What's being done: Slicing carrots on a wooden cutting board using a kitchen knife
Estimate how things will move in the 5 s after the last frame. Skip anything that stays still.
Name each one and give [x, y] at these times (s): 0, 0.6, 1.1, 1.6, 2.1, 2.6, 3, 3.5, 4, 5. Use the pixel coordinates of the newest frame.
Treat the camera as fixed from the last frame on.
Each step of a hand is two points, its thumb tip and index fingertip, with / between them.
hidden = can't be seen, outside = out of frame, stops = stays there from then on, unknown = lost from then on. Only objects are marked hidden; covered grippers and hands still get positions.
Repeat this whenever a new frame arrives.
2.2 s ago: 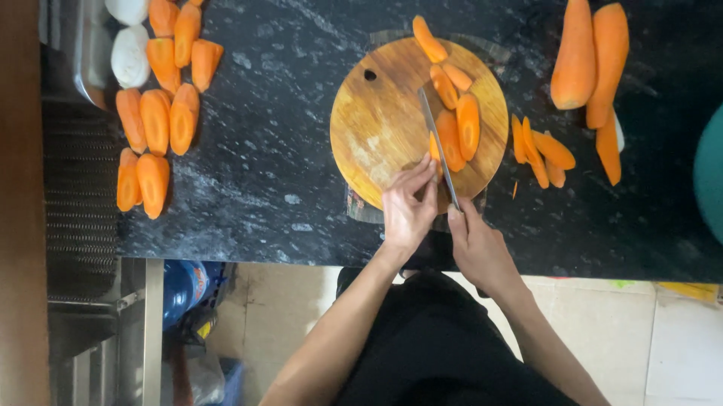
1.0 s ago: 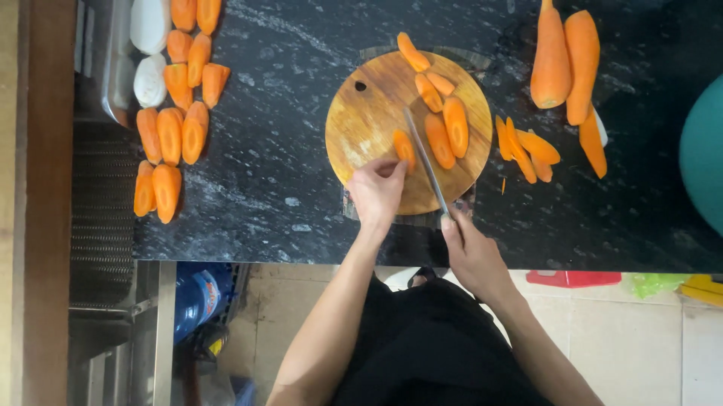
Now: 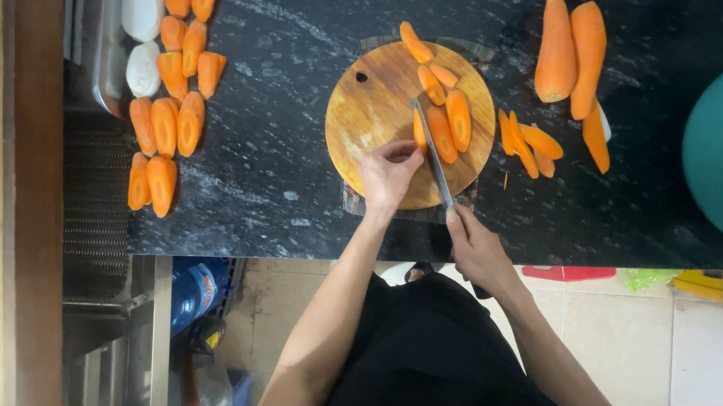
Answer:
kitchen knife with wooden handle: [445, 194] [447, 187] [448, 183] [450, 179] [446, 188] [445, 180] [446, 186] [438, 170] [463, 163] [468, 191]
thin carrot sliver: hidden hidden hidden hidden hidden hidden hidden hidden [424, 129] [414, 69]
left hand: [422, 152]/[415, 144] [418, 154]/[413, 145] [423, 148]/[421, 134] [428, 152]/[423, 139] [425, 151]/[424, 140] [420, 155]/[422, 140] [417, 154]/[421, 138] [418, 152]/[422, 135] [429, 146]/[422, 137] [426, 142]/[398, 147]
right hand: [445, 213]/[440, 210] [453, 206]/[446, 201] [451, 201]/[447, 193] [452, 200]/[447, 187] [449, 206]/[444, 198] [447, 199]/[442, 189] [445, 210]/[443, 198] [437, 191]/[435, 182] [463, 181]/[460, 173] [470, 208]/[467, 198]

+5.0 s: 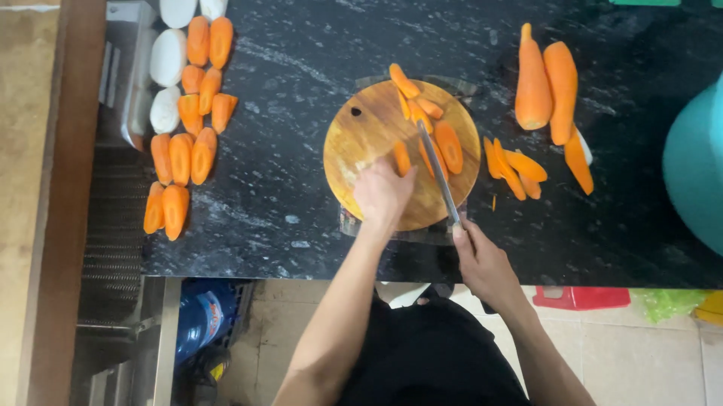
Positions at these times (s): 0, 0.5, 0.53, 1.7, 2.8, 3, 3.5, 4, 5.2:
kitchen knife with wooden handle: [452, 211] [433, 212] [433, 213] [416, 202] [408, 197] [408, 199] [412, 201] [438, 193] [490, 223]
left hand: [415, 168]/[390, 173] [404, 174]/[397, 168] [403, 174]/[398, 168] [399, 173]/[398, 167] [396, 174]/[396, 170] [397, 173]/[396, 169] [396, 173]/[396, 168] [395, 168]/[394, 166] [447, 167]/[427, 169]
right hand: [452, 227]/[453, 218] [433, 226]/[435, 217] [433, 227]/[433, 217] [416, 222]/[418, 210] [409, 216]/[410, 205] [409, 219]/[409, 206] [410, 221]/[415, 212] [437, 210]/[438, 203] [506, 233]/[488, 231]

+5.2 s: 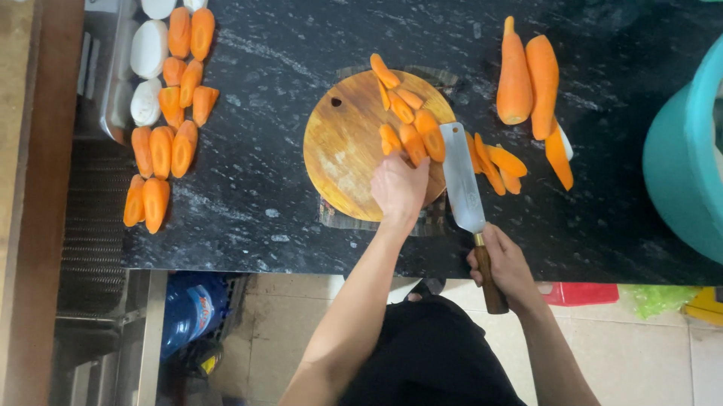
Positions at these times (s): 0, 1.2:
left hand: [429, 161]/[410, 163] [444, 138]/[433, 144]

